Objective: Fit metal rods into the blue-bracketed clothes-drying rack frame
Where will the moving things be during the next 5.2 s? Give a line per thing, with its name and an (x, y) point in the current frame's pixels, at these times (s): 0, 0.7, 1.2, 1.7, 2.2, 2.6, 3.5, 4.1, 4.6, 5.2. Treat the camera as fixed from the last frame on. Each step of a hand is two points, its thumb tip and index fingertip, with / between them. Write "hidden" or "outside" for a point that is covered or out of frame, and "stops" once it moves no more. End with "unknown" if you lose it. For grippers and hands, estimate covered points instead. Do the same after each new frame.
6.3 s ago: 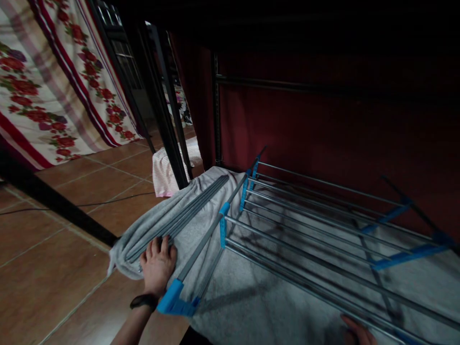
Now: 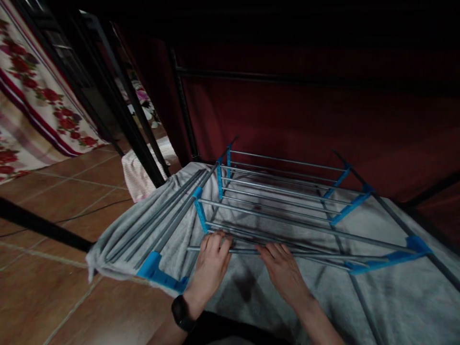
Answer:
metal drying rack frame with blue brackets: (282, 217) (282, 217) (276, 213) (275, 213) (274, 213) (274, 212) (274, 214) (274, 213) (277, 207) (273, 213)
long grey metal rod: (279, 253) (283, 241) (287, 239) (285, 238) (284, 238) (284, 238) (286, 239) (284, 237) (280, 235) (282, 237)
left hand: (225, 251)/(232, 243) (186, 214)/(196, 214) (191, 201)/(203, 208) unknown
right hand: (267, 258)/(255, 248) (269, 242)/(257, 235) (268, 237)/(257, 229) (267, 237)/(259, 229) (233, 229)/(230, 227) (234, 231)/(233, 230) (240, 229)/(239, 229) stops

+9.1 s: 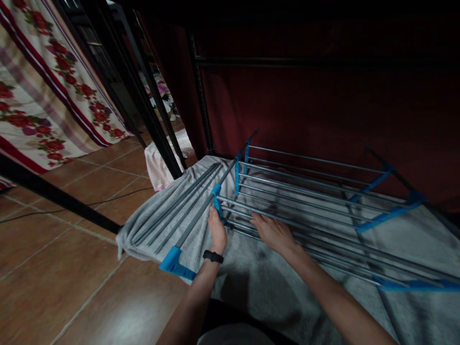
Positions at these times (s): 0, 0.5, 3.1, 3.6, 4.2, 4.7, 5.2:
metal drying rack frame with blue brackets: (299, 217) (300, 217) hidden (304, 208) (311, 208) stops
long grey metal rod: (305, 243) (306, 245) (283, 269) stops
right hand: (252, 224)/(252, 222) (252, 224)/(251, 222) (266, 261)/(265, 256) (447, 300)/(458, 294) outside/(456, 261) (454, 271)/(452, 261) (450, 271)/(446, 259)

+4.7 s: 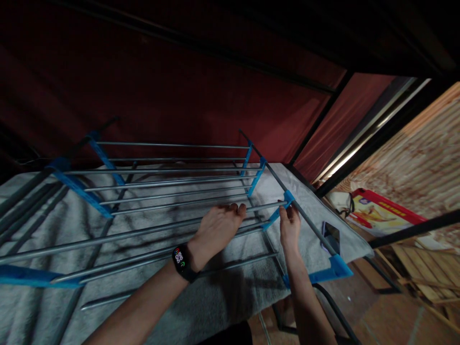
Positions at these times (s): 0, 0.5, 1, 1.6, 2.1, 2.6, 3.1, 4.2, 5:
metal drying rack frame with blue brackets: (190, 206) (188, 207) (186, 207) (172, 217) (172, 217) (179, 208) (184, 198) (186, 202) (186, 203)
left hand: (236, 216)/(242, 211) (237, 219)/(242, 213) (237, 218)/(243, 211) (226, 221)/(241, 205) (126, 200)/(144, 189) (218, 179)/(223, 170) (228, 172)/(226, 172) (228, 170)/(224, 174) (230, 169)/(225, 176)
right hand: (282, 206)/(282, 199) (280, 207)/(281, 199) (279, 209)/(280, 201) (275, 220)/(288, 208) (245, 180)/(236, 176) (257, 155)/(259, 161) (258, 160)/(257, 164) stops

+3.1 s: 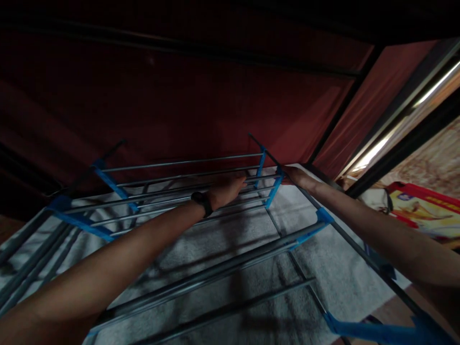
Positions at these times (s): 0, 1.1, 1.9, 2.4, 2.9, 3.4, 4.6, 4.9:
metal drying rack frame with blue brackets: (201, 218) (203, 222) (204, 223) (201, 229) (207, 229) (205, 227) (187, 264) (188, 263)
left hand: (246, 186)/(244, 185) (247, 184)/(242, 187) (249, 183)/(243, 190) (238, 188)/(232, 186) (220, 190)/(214, 194) (221, 189)/(215, 194) (34, 241)/(55, 230) unknown
right hand: (278, 167)/(277, 171) (279, 168)/(275, 172) (279, 167)/(276, 174) (276, 167)/(276, 174) (281, 170)/(279, 175) (280, 169)/(278, 174) (171, 285)/(173, 274) (165, 297)/(169, 287)

